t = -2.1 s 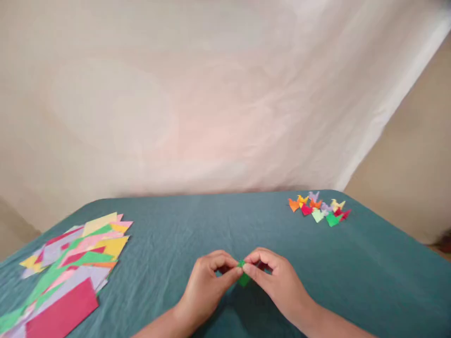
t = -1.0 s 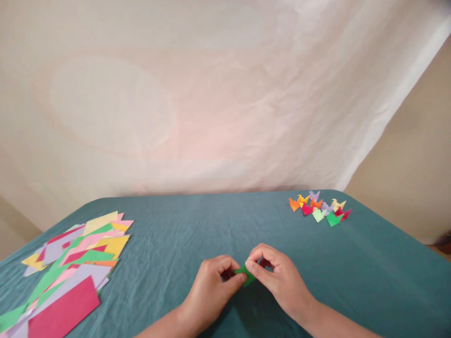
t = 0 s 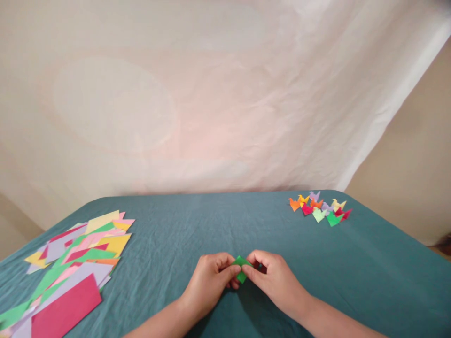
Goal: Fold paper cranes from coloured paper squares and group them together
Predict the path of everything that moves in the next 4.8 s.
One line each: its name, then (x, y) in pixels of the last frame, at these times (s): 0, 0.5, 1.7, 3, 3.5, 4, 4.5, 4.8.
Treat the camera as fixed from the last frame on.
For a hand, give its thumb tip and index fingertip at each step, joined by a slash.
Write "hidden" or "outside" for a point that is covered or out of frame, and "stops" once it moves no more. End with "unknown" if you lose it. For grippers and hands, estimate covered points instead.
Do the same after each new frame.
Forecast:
green folded paper: (241, 269) (239, 268) (239, 265) (242, 277) (242, 272) (238, 267) (239, 259) (238, 262)
left hand: (241, 267)/(241, 279) (237, 262)/(237, 271) (233, 262)/(234, 266) (240, 267)/(241, 273) (243, 272)/(243, 279) (238, 267)/(239, 274) (244, 264)/(244, 270) (241, 266)/(243, 275)
right hand: (245, 267)/(248, 276) (246, 268)/(250, 279) (247, 263)/(245, 273) (244, 269)/(245, 270) (246, 269)/(247, 272) (247, 264)/(248, 270) (243, 269)/(245, 276) (244, 272)/(241, 264)

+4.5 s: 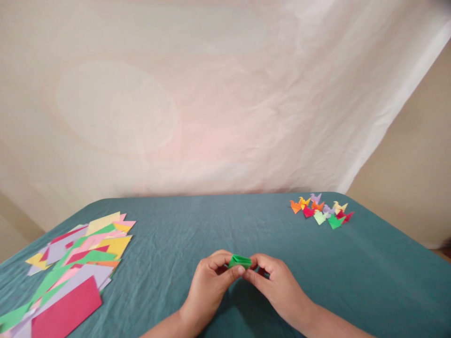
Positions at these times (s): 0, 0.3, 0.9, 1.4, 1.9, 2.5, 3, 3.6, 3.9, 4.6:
green folded paper: (240, 262) (240, 265) (241, 278) (243, 270) (246, 265) (246, 264) (248, 268) (249, 273) (250, 273) (243, 280)
left hand: (245, 267)/(246, 273) (243, 269)/(244, 278) (247, 280)/(248, 294) (246, 274)/(244, 265) (239, 266)/(241, 269) (240, 271)/(241, 278) (240, 272)/(241, 282) (242, 272)/(239, 282) (245, 270)/(244, 265) (242, 284)/(238, 291)
right hand: (244, 272)/(247, 280) (245, 275)/(243, 267) (243, 279)/(247, 279) (248, 272)/(252, 273) (251, 266)/(253, 269) (249, 267)/(249, 271) (249, 266)/(248, 271) (250, 266)/(253, 275) (250, 265)/(254, 275) (246, 267)/(248, 276)

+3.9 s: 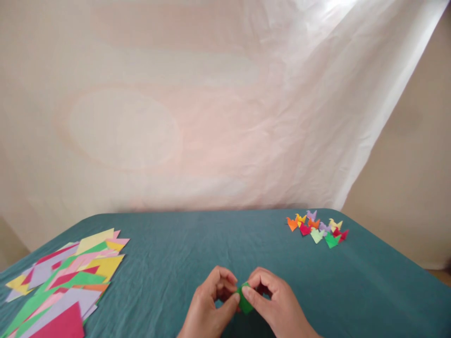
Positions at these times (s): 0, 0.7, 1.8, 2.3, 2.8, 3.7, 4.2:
green folded paper: (245, 299) (239, 306) (236, 297) (237, 317) (246, 304) (241, 291) (240, 298)
left hand: (240, 295)/(240, 289) (238, 311)/(233, 319) (233, 284)/(231, 296) (239, 303)/(236, 310) (237, 303)/(234, 307) (234, 287)/(231, 299) (235, 292)/(233, 302)
right hand: (246, 289)/(250, 301) (242, 291)/(244, 302) (241, 300)/(246, 309) (242, 307)/(248, 312) (248, 288)/(249, 296) (244, 291)/(246, 298) (245, 294)/(253, 306)

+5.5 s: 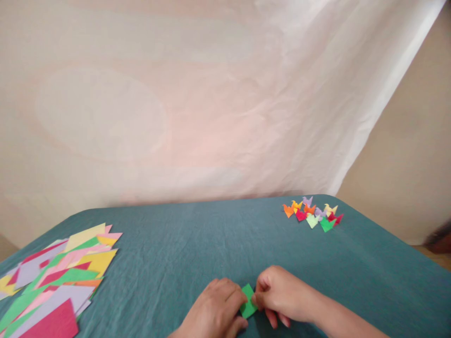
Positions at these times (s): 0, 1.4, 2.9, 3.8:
left hand: (244, 321)/(248, 311) (241, 314)/(244, 318) (249, 310)/(246, 320) (243, 313)/(243, 316)
right hand: (260, 304)/(262, 316) (262, 313)/(260, 318) (267, 307)/(268, 322) (265, 312)/(265, 319)

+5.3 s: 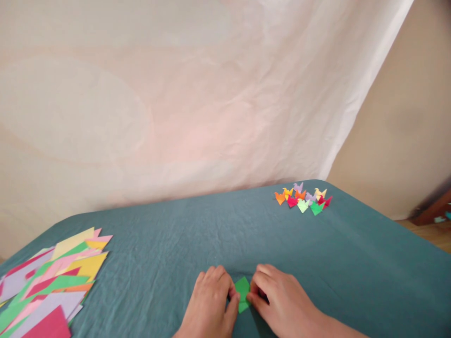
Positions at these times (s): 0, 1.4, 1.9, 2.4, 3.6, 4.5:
left hand: (234, 293)/(234, 301) (240, 318)/(235, 313) (227, 308)/(234, 303) (235, 313)/(247, 310) (242, 315)/(242, 312) (233, 304)/(232, 316)
right hand: (255, 294)/(256, 298) (266, 286)/(256, 303) (254, 288)/(237, 295) (249, 285)/(243, 295) (249, 298)/(252, 301) (248, 299)/(252, 309)

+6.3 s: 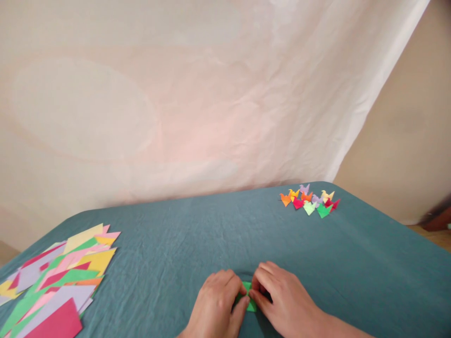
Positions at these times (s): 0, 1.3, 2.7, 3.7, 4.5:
left hand: (244, 299)/(245, 304) (243, 299)/(242, 306) (239, 298)/(244, 303) (236, 305)/(242, 315) (233, 300)/(238, 302)
right hand: (258, 292)/(259, 296) (255, 291)/(255, 295) (259, 303)/(259, 306) (258, 312)/(255, 312) (252, 306)/(254, 314)

